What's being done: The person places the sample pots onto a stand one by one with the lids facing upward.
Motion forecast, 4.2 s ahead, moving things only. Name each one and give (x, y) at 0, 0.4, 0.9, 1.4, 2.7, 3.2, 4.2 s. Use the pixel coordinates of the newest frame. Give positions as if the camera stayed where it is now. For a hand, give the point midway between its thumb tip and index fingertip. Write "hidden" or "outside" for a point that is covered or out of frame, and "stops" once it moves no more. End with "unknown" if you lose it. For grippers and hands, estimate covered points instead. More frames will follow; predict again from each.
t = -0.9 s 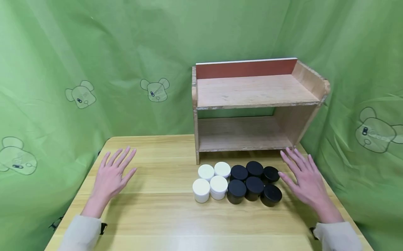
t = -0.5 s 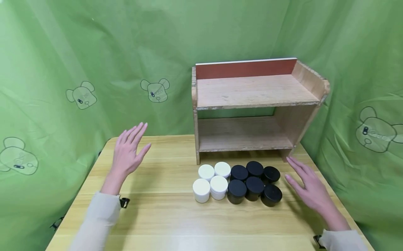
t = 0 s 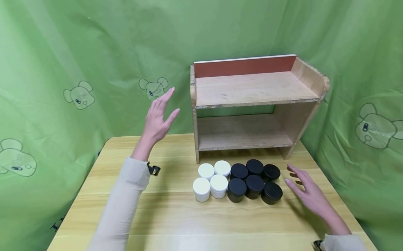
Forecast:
black sample pot: (272, 193) (272, 193) (272, 193) (271, 194) (276, 188) (281, 170) (255, 116)
left hand: (185, 99) (198, 85) (205, 87) stops
right hand: (295, 171) (286, 177) (281, 186) (277, 188) (283, 182) (287, 166) (263, 114)

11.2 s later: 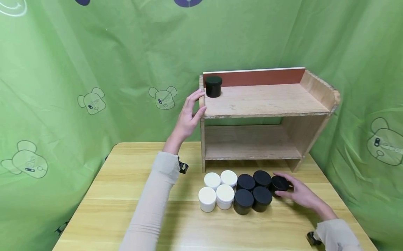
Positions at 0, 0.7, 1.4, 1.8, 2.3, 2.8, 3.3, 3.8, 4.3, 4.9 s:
black sample pot: (280, 185) (283, 174) (283, 161) (276, 144) (260, 123) (241, 104) (226, 94) (220, 93) (217, 94) (216, 95)
right hand: (283, 180) (287, 170) (288, 156) (282, 141) (265, 120) (246, 100) (230, 89) (227, 88) (223, 89) (223, 90)

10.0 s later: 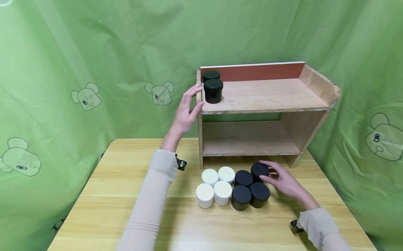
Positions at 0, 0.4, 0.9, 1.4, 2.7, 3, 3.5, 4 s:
tall black sample pot: (259, 172) (261, 171) (261, 166) (263, 159) (260, 106) (256, 94) (248, 80) (240, 74)
right hand: (269, 168) (271, 165) (272, 162) (274, 156) (275, 102) (269, 90) (260, 74) (250, 67)

